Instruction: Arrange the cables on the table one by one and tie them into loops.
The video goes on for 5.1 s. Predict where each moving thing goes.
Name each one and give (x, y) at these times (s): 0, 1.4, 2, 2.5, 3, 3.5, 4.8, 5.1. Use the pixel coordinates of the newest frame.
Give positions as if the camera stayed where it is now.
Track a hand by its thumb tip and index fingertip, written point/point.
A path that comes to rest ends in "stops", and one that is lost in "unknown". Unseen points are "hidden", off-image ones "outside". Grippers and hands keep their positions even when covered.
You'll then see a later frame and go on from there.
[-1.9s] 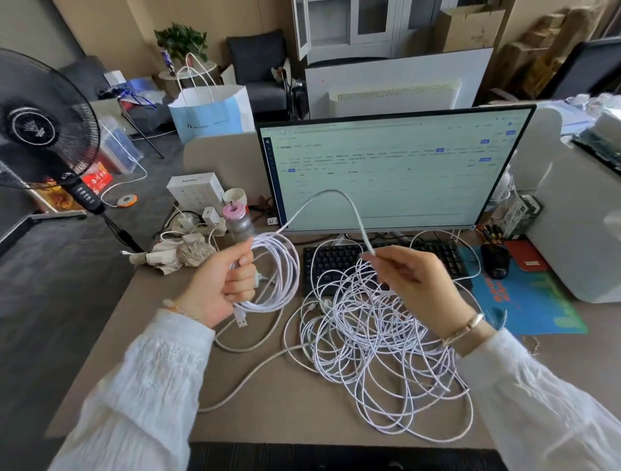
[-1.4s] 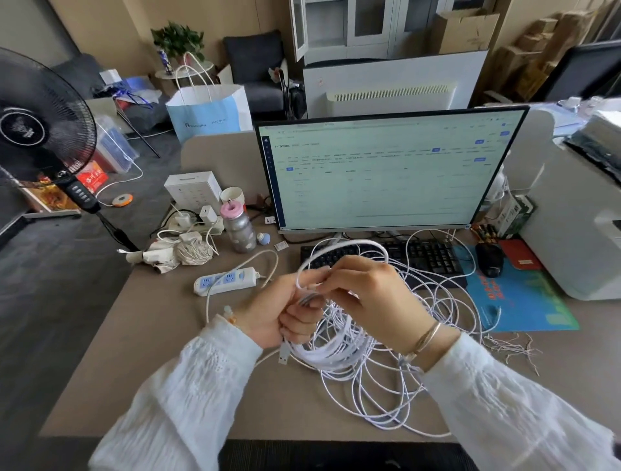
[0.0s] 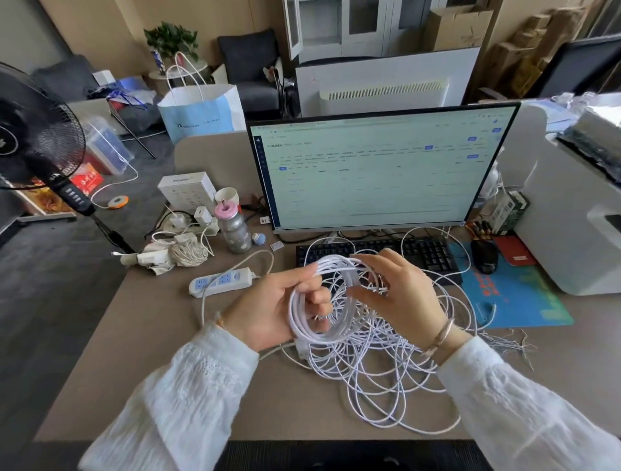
white USB cable: (325, 299) (331, 307) (335, 326) (336, 310) (245, 250) (292, 284) (316, 307) (302, 295)
left hand: (323, 268)/(301, 291) (315, 270)/(298, 296) (316, 264)/(329, 313) (327, 260)/(312, 292) (212, 208)/(202, 239) (277, 240)/(262, 271) (308, 261)/(286, 285) (288, 253)/(270, 276)
right hand: (343, 289)/(350, 255) (354, 271)/(357, 298) (342, 272)/(375, 293) (349, 259)/(352, 293) (384, 321)/(391, 335) (344, 282)/(340, 279) (338, 297)/(336, 279) (363, 315)/(361, 311)

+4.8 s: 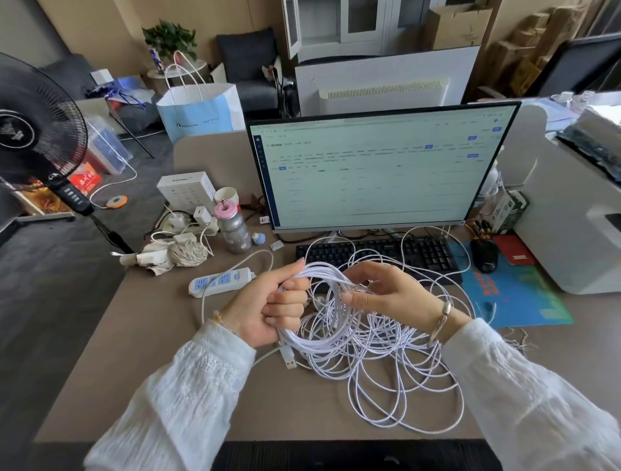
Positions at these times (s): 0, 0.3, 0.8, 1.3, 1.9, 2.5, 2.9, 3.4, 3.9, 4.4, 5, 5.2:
white USB cable: (316, 308) (303, 296) (242, 255) (279, 268) (334, 302) (253, 246) (264, 248) (319, 303) (322, 306) (328, 309) (241, 228) (246, 236)
left hand: (309, 261)/(287, 286) (289, 253)/(270, 277) (214, 218)/(207, 243) (261, 227)/(253, 260) (321, 249)/(308, 280) (221, 208)/(216, 231) (242, 205)/(248, 236) (325, 263)/(312, 288) (324, 250)/(304, 279) (326, 253)/(305, 283) (211, 189)/(206, 215) (215, 195)/(216, 223)
right hand: (339, 298)/(336, 279) (363, 315)/(361, 311) (380, 284)/(384, 283) (332, 306)/(327, 308) (326, 261)/(341, 252) (396, 295)/(407, 293) (328, 310)/(339, 313) (313, 258)/(332, 262) (340, 283)/(345, 261) (347, 277)/(358, 265) (379, 351)/(391, 340) (378, 335)/(389, 340)

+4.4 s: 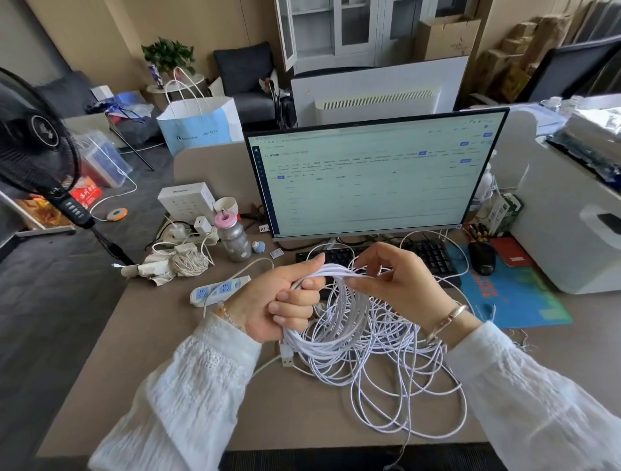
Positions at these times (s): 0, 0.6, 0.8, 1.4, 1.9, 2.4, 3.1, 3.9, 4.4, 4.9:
white USB cable: (328, 313) (242, 236) (246, 243) (308, 305) (328, 309) (329, 326) (339, 316) (266, 249) (255, 247) (326, 295)
left hand: (325, 258)/(305, 287) (212, 199)/(208, 224) (216, 205)/(217, 231) (319, 259)/(306, 291) (327, 258)/(310, 286) (331, 272)/(320, 297) (329, 266)/(314, 294) (235, 214)/(231, 235) (221, 212)/(217, 235) (318, 253)/(307, 279)
right hand: (346, 281)/(356, 269) (380, 354)/(392, 343) (379, 339)/(390, 343) (322, 263)/(328, 267) (347, 247)/(355, 252) (340, 314)/(336, 262) (341, 310)/(345, 310) (379, 322)/(380, 325) (387, 320)/(387, 330) (341, 263)/(339, 267)

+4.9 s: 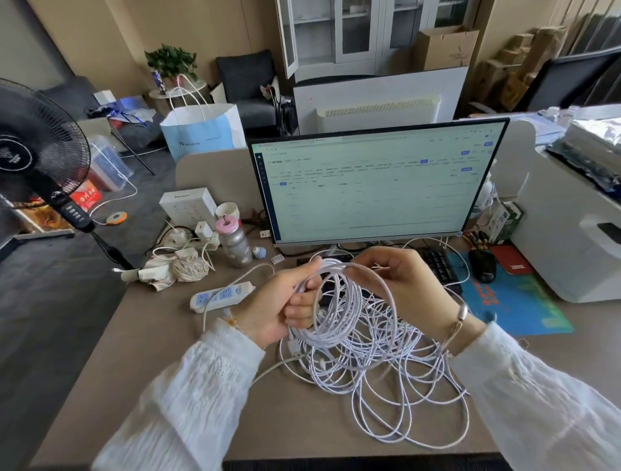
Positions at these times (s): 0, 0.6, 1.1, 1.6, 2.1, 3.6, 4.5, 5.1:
white USB cable: (330, 303) (348, 311) (346, 318) (344, 316) (263, 242) (309, 349) (360, 348) (421, 365)
left hand: (322, 260)/(311, 286) (327, 260)/(329, 284) (330, 260)/(326, 289) (322, 264)/(312, 294) (225, 207)/(227, 231) (325, 293)/(306, 320) (377, 295)/(348, 310) (441, 342)/(433, 350)
right hand: (345, 271)/(343, 274) (352, 267)/(350, 266) (343, 284)/(338, 277) (356, 284)/(347, 293) (363, 340)/(366, 334) (389, 296)/(375, 261) (361, 333)/(364, 283) (429, 338)/(421, 336)

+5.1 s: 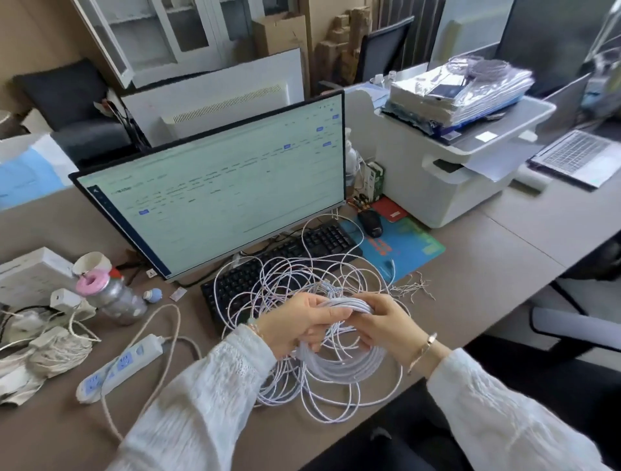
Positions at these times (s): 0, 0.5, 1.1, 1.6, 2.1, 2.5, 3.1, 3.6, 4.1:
white USB cable: (343, 342) (359, 299) (377, 280) (383, 272) (384, 259) (395, 259) (401, 270) (407, 274) (411, 270)
white twist tie: hidden hidden (408, 273) (416, 253) (403, 262) (391, 244) (392, 244) (398, 248) (397, 240)
left hand: (350, 313)/(348, 322) (366, 274)/(359, 287) (375, 258)/(367, 265) (379, 252)/(376, 259) (376, 240)/(377, 251) (376, 232)/(393, 254) (380, 245)/(389, 259) (403, 251)/(399, 256) (399, 242)/(412, 246)
right hand: (341, 313)/(335, 314) (411, 277)/(406, 278) (413, 267)/(409, 269) (417, 247)/(418, 249) (401, 261)/(401, 263) (395, 239)/(398, 247) (396, 242)/(398, 243) (398, 245)/(398, 245) (405, 238)/(401, 238)

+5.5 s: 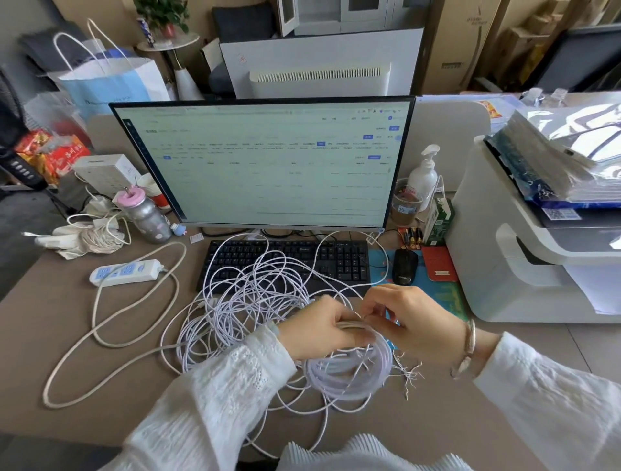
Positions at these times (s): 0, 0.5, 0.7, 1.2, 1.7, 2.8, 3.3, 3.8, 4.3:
white USB cable: (349, 361) (328, 295) (348, 308) (355, 316) (350, 350) (448, 312) (432, 303) stops
white twist tie: (360, 317) (356, 302) (363, 305) (364, 311) (365, 317) (457, 330) (435, 323) hidden hidden
left hand: (375, 335)/(370, 341) (334, 331)/(345, 314) (363, 314)/(358, 304) (377, 321)/(369, 301) (376, 335)/(366, 283) (335, 342)/(334, 343) (300, 356)/(301, 354) (251, 384)/(255, 377) (166, 385)/(171, 380)
right hand: (369, 316)/(363, 319) (360, 306)/(357, 308) (374, 292)/(369, 291) (368, 308)/(360, 296) (364, 321)/(359, 315) (452, 311)/(447, 322) (406, 324)/(426, 321) (334, 385)/(330, 392) (245, 380)/(236, 386)

